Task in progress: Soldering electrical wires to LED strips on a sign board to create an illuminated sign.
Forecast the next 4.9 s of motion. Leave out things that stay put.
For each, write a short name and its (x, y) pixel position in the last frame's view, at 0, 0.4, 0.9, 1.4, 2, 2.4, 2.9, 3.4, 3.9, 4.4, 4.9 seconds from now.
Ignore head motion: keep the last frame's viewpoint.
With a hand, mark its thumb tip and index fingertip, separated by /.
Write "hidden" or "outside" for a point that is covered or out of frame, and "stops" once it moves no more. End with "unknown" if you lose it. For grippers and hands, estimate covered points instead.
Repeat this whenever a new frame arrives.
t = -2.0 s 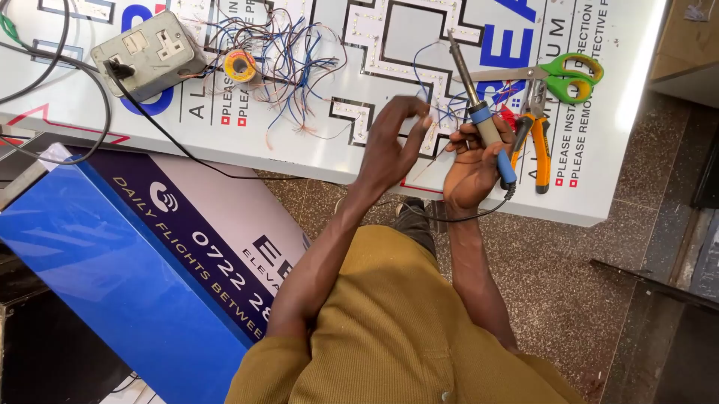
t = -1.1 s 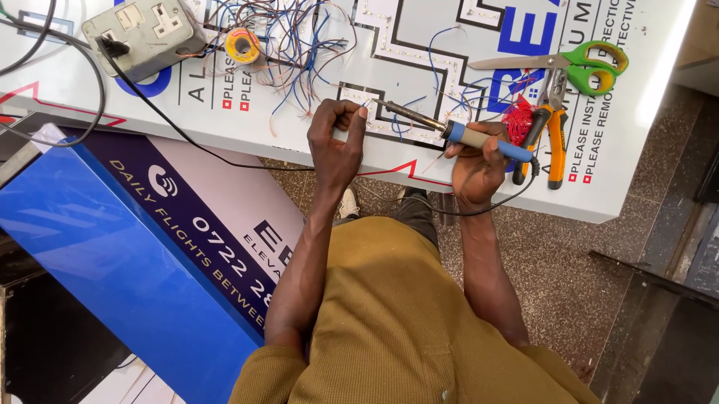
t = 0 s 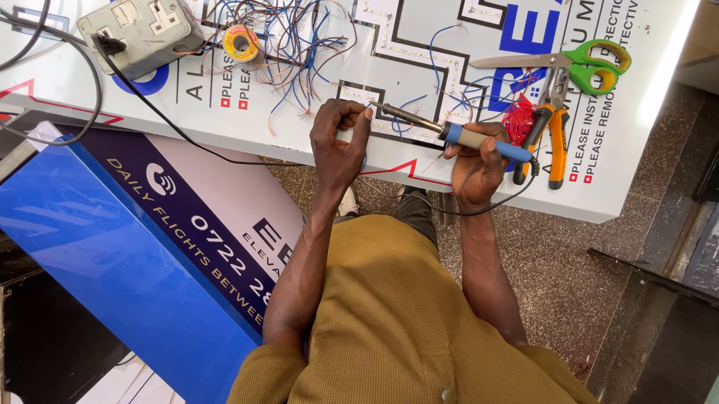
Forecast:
soldering iron with blue handle: (453, 132) (453, 132) (451, 131) (456, 131) (456, 112) (422, 113) (427, 112) (439, 104) (473, 98) (488, 97) (466, 96)
short thin blue wire: (362, 111) (362, 112) (362, 113) (362, 114) (355, 128) (393, 144) (396, 146) (376, 137) (339, 21) hidden hidden
left hand: (369, 109)/(364, 110) (367, 109)/(363, 111) (367, 110)/(365, 112) (368, 112)/(364, 114) (360, 115)/(361, 120) (392, 146)/(389, 149) (393, 149)/(392, 153) (375, 140)/(373, 138) (345, 27)/(337, 13) (412, 109)/(415, 100) (408, 107)/(407, 105)
right hand: (491, 139)/(476, 129) (492, 140)/(476, 130) (491, 138)/(472, 128) (497, 137)/(481, 127) (484, 141)/(472, 120) (401, 149)/(412, 147) (419, 146)/(418, 146) (423, 135)/(424, 135) (443, 127)/(448, 124) (462, 125)/(461, 122) (418, 139)/(447, 124)

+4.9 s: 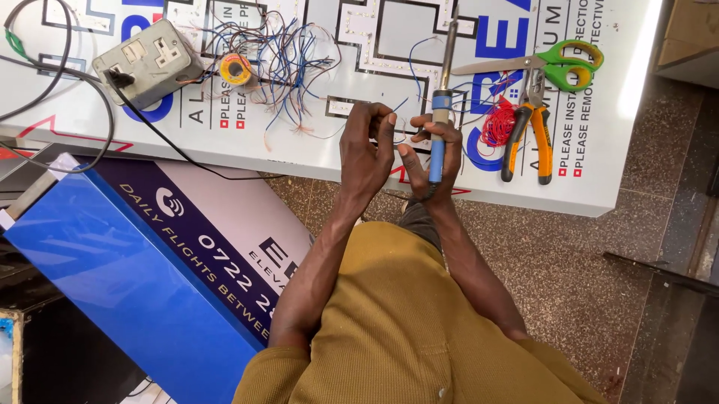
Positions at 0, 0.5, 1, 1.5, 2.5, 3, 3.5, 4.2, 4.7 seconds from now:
soldering iron with blue handle: (442, 101) (461, 97) (499, 95) (448, 122) (436, 135) (437, 134) (436, 134) (446, 128) (441, 128)
short curved blue wire: (394, 111) (378, 138) (293, 130) (343, 131) (344, 132) (345, 131) (346, 132) (304, 94) (303, 63)
left hand: (390, 115)/(389, 114) (359, 122)/(362, 118) (272, 114)/(276, 116) (341, 127)/(343, 128) (340, 132)/(342, 134) (342, 132)/(343, 134) (340, 132)/(343, 134) (299, 98)/(294, 100) (302, 67)/(299, 60)
right hand: (401, 144)/(427, 128) (429, 134)/(465, 127) (464, 126)/(486, 127) (489, 131)/(462, 115) (474, 132)/(453, 130) (475, 132)/(453, 131) (474, 132)/(452, 131) (484, 129)/(461, 124) (479, 135)/(460, 126)

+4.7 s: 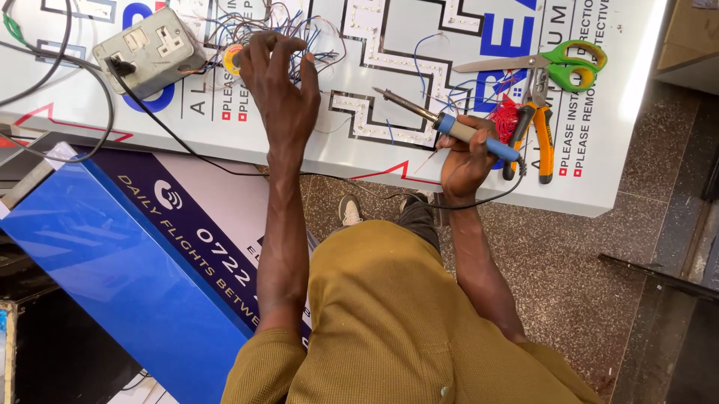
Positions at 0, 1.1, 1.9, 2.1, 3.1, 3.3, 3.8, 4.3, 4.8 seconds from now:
soldering iron with blue handle: (445, 123) (463, 106) (439, 131) (438, 130) (433, 130) (431, 129) (430, 129) (431, 130) (436, 128)
thin bent blue wire: (415, 55) hidden (347, 120) stops
left hand: (307, 57)/(304, 50) (338, 71)/(343, 49) (345, 118)/(346, 119) stops
right hand: (483, 132)/(464, 122) (481, 139)/(479, 113) (482, 134)/(456, 126) (480, 132)/(454, 126) (473, 133)/(449, 125) (472, 133)/(447, 125) (468, 133)/(446, 125) (471, 133)/(447, 125) (479, 131)/(454, 122)

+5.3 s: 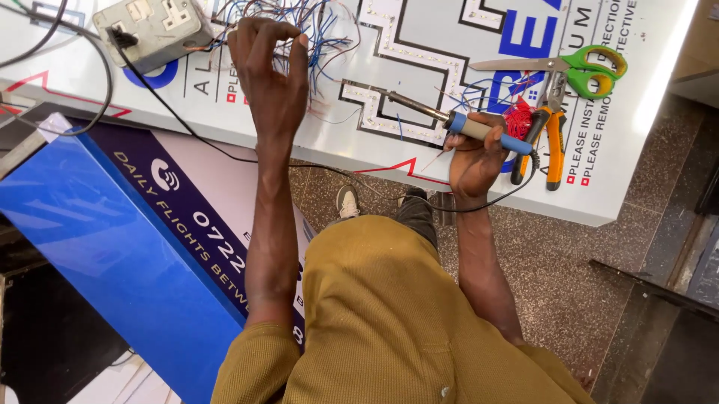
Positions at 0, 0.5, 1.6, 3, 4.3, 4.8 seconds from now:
soldering iron with blue handle: (457, 122) (462, 120) (508, 110) (436, 138) stops
thin bent blue wire: (307, 40) (333, 43) hidden hidden hidden hidden
thin blue wire piece: hidden hidden (468, 90) (355, 146) stops
left hand: (301, 36)/(297, 41) (328, 47)/(327, 23) (462, 88)/(471, 85) (352, 111)/(353, 110) stops
right hand: (497, 129)/(474, 119) (502, 131)/(478, 117) (518, 150)/(519, 118) (470, 149)/(452, 133) (468, 150)/(450, 135) (477, 149)/(456, 133)

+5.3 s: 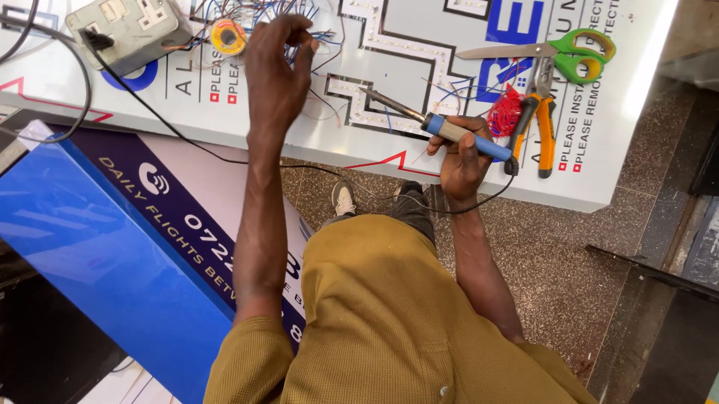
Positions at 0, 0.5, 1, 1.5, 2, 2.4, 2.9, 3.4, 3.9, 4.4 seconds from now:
soldering iron with blue handle: (434, 125) (464, 115) (523, 102) (531, 94) (473, 84) (437, 93) (426, 88) (405, 95) (385, 103) (377, 106)
thin wire with pale end: hidden hidden (465, 100) (462, 109) (427, 128) (404, 127) (392, 134) (384, 136) (372, 136) (342, 150)
left hand: (312, 41)/(309, 29) (356, 31)/(360, 27) (462, 101)/(456, 101) (463, 110)/(456, 113) (417, 135)/(411, 136) (401, 132)/(403, 130) (386, 134)/(386, 133) (377, 136)/(378, 138) (365, 141)/(363, 144) (303, 155)/(305, 133)
right hand: (468, 136)/(452, 123) (494, 134)/(481, 117) (536, 142)/(537, 111) (525, 134)/(535, 103) (442, 124)/(455, 124) (417, 128)/(421, 128) (406, 132)/(412, 119) (395, 132)/(395, 130) (380, 137)/(372, 138) (374, 140)/(368, 141)

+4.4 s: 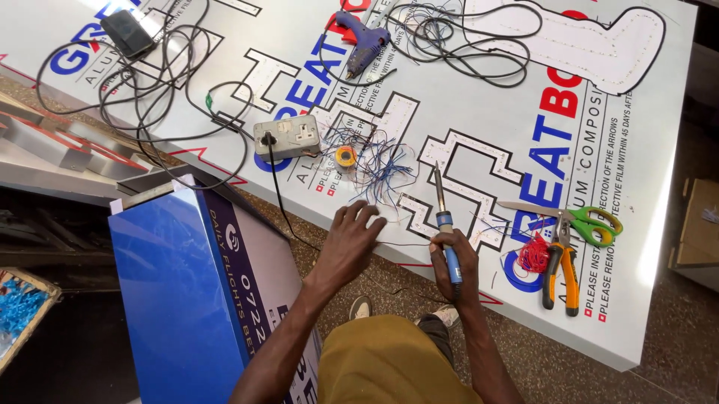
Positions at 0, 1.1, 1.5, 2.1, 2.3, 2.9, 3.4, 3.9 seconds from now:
soldering iron with blue handle: (444, 219) (451, 213) (443, 213) (445, 214) (445, 214) (437, 219) (443, 215) (471, 214)
thin wire with pale end: (410, 244) (432, 237) (427, 236) (426, 237) (427, 237) (420, 239) (425, 237) (411, 217)
left hand: (373, 243)/(383, 226) (410, 241)/(427, 240) (398, 246)/(419, 241) (415, 244)/(417, 246) (416, 242)/(419, 246) (412, 244)/(413, 247) (421, 242)/(420, 244) (406, 218)/(409, 221)
right hand: (436, 242)/(432, 241) (439, 237)/(441, 234) (432, 236)/(431, 236) (435, 236)/(435, 236) (435, 236)/(434, 236) (429, 244)/(423, 243) (435, 238)/(430, 238) (463, 239)/(461, 228)

